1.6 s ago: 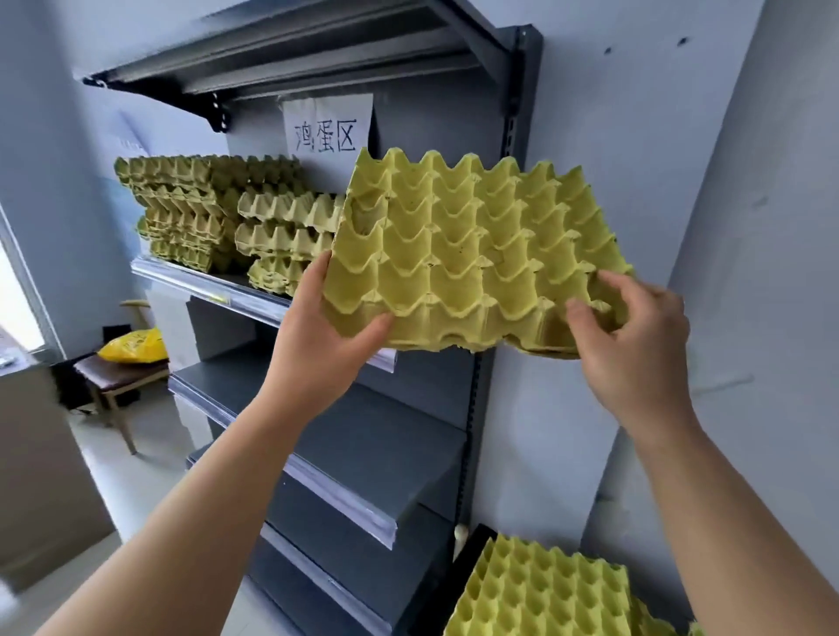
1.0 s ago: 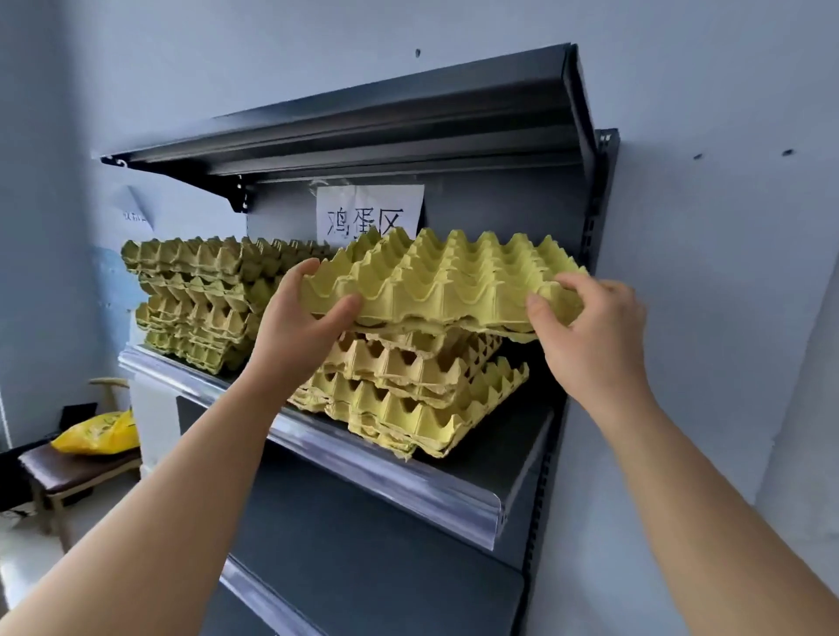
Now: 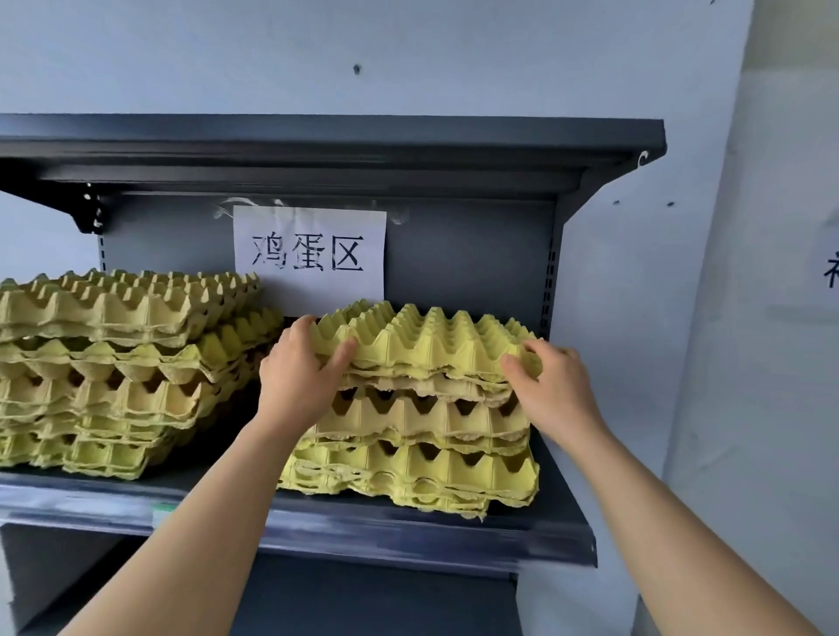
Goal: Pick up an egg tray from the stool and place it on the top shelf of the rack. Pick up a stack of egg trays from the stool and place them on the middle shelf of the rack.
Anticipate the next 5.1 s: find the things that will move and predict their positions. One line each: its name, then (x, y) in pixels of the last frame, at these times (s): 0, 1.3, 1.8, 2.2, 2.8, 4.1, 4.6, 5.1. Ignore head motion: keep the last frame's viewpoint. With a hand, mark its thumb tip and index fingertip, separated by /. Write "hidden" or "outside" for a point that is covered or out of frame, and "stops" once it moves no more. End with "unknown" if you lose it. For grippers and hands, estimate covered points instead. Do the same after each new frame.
left hand: (352, 337)/(314, 318) outside outside outside outside outside outside outside
right hand: (504, 354)/(520, 337) outside outside outside outside outside outside outside

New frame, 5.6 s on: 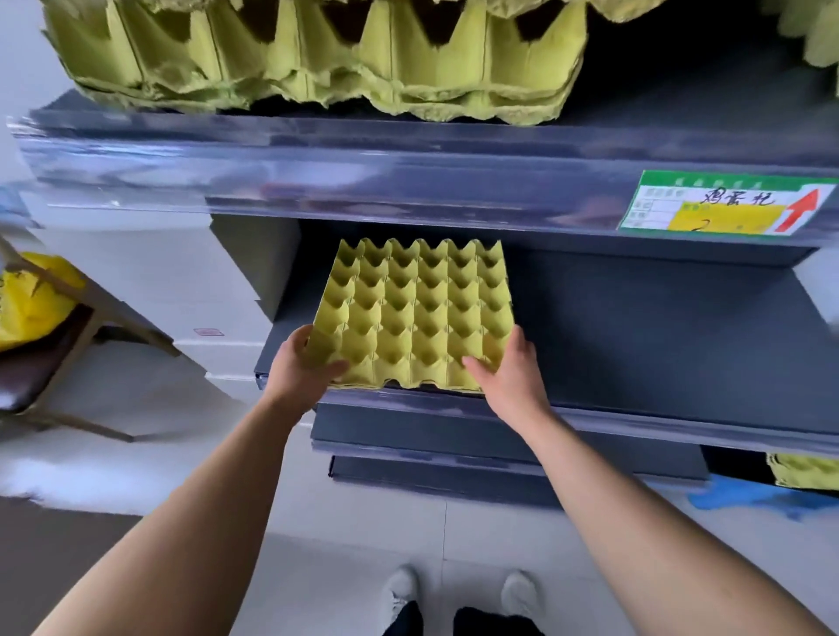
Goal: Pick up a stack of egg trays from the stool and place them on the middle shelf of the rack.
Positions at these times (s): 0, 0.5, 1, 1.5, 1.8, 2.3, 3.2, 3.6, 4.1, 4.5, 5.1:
stack of yellow egg trays: (413, 312) (413, 307) (395, 301) stops
left hand: (349, 364)/(332, 336) (344, 356)/(326, 329) (633, 449)/(619, 417) outside outside outside outside outside outside outside outside
right hand: (463, 354)/(516, 320) (483, 363)/(506, 335) (768, 504)/(781, 475) outside outside outside outside outside outside outside outside

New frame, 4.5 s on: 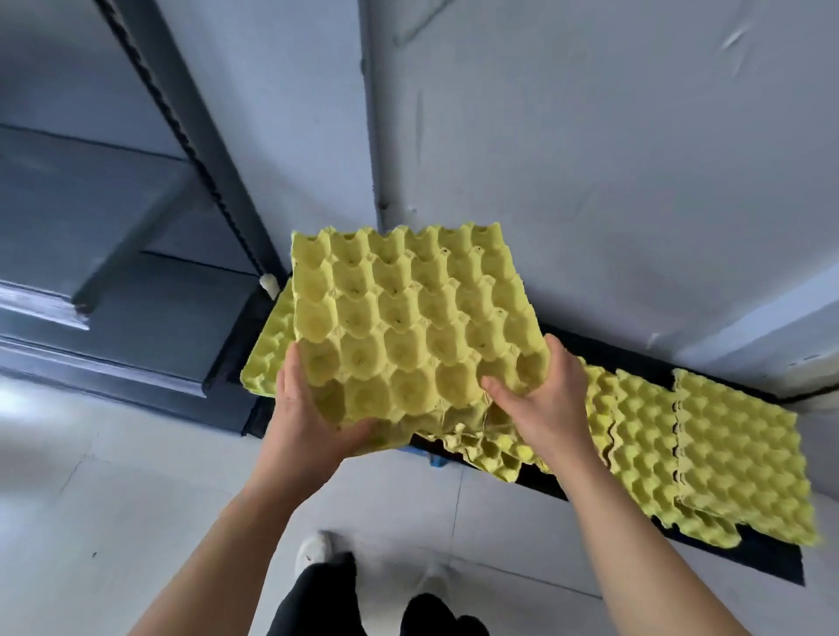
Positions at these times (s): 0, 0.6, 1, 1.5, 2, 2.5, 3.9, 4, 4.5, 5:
stack of yellow egg trays: (413, 330) outside outside outside outside outside outside outside hidden hidden
left hand: (382, 421)/(310, 334) outside outside outside outside outside outside outside outside (141, 363)/(186, 333)
right hand: (484, 377)/(545, 331) outside/(61, 249) outside outside outside outside outside outside outside (166, 440)/(221, 428)

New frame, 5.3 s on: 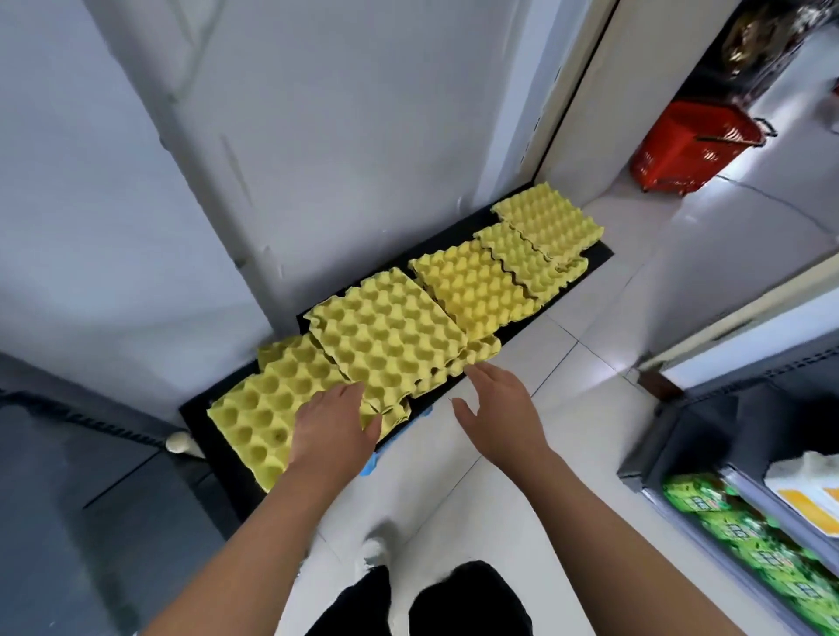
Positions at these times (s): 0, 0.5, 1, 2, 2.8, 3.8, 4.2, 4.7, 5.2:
stack of yellow egg trays with a torn corner: (385, 334) (385, 334) (386, 333) (309, 399) (306, 407) (289, 361) (295, 353) (300, 349) (324, 376)
left hand: (380, 403)/(363, 369) (389, 376)/(359, 359) (396, 380)/(339, 366) (319, 455)/(260, 457) (301, 473)/(250, 464) (252, 402)/(221, 411) (252, 390)/(224, 403) (266, 400)/(208, 401) (311, 433)/(248, 438)
right hand: (457, 396)/(467, 363) (449, 339)/(450, 316) (433, 346)/(436, 319) (366, 412)/(370, 378) (362, 414)/(365, 382) (343, 333)/(349, 304) (341, 331)/(358, 290) (359, 333)/(371, 291) (379, 368)/(386, 323)

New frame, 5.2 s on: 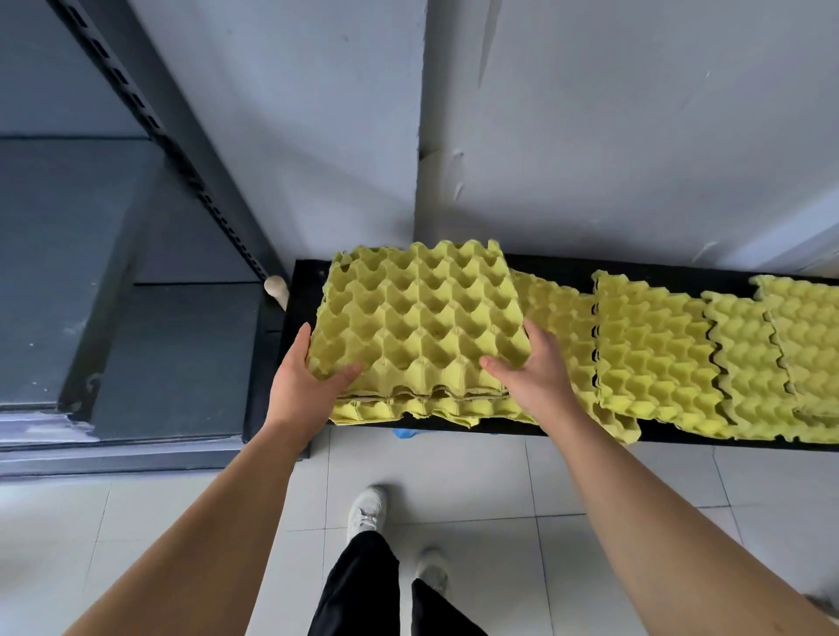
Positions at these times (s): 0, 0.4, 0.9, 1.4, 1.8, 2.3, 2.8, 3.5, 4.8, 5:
stack of yellow egg trays with a torn corner: (419, 319) (422, 339) (413, 340) (412, 322) (405, 344) (408, 346) (409, 318) (192, 263) outside outside
yellow egg tray: (419, 409) (419, 409) (437, 412) (429, 377) (423, 426) (403, 417) (421, 427) outside outside outside
left hand: (362, 364)/(309, 321) (393, 403)/(348, 334) (397, 405)/(376, 371) (388, 369)/(366, 332) (382, 405)/(364, 367) (357, 373)/(324, 368) (338, 371)/(307, 360) outside outside outside
right hand: (480, 354)/(525, 311) (465, 370)/(507, 349) (506, 375)/(498, 377) (522, 384)/(499, 384) (474, 400)/(484, 392) (478, 398)/(481, 377) (512, 371)/(532, 344) outside/(197, 304) outside outside

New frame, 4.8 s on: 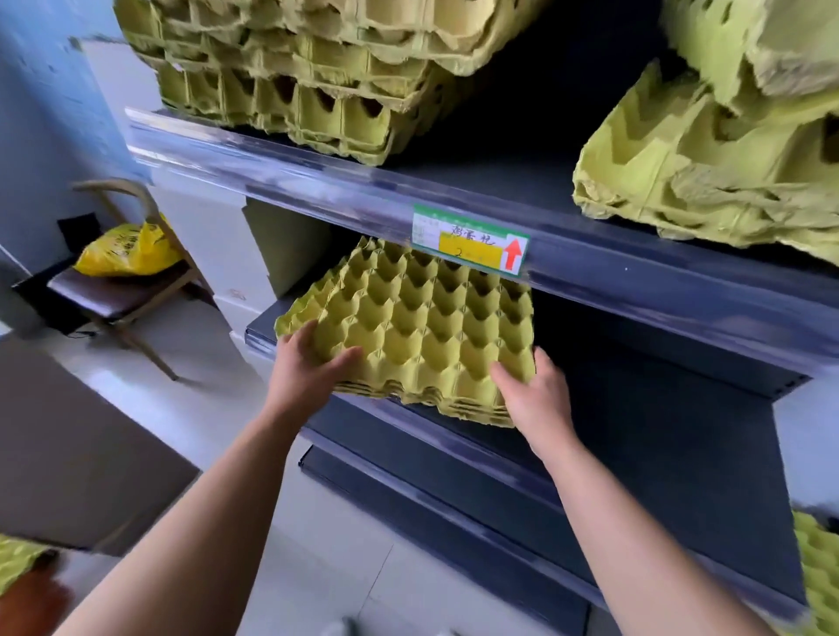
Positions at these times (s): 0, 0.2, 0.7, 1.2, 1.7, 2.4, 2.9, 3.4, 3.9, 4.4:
stack of yellow egg trays with a torn corner: (422, 328) (425, 329) (437, 331) (431, 313) (431, 313) hidden hidden hidden hidden hidden
yellow egg tray: (419, 404) (402, 381) (375, 370) hidden hidden hidden hidden hidden hidden hidden
left hand: (366, 348)/(318, 323) (352, 322)/(318, 304) (340, 324)/(314, 300) (426, 362)/(427, 341) outside outside outside outside outside outside
right hand: (491, 361)/(536, 346) (469, 344)/(519, 335) (439, 341)/(491, 341) (511, 393)/(537, 374) outside outside outside outside outside outside

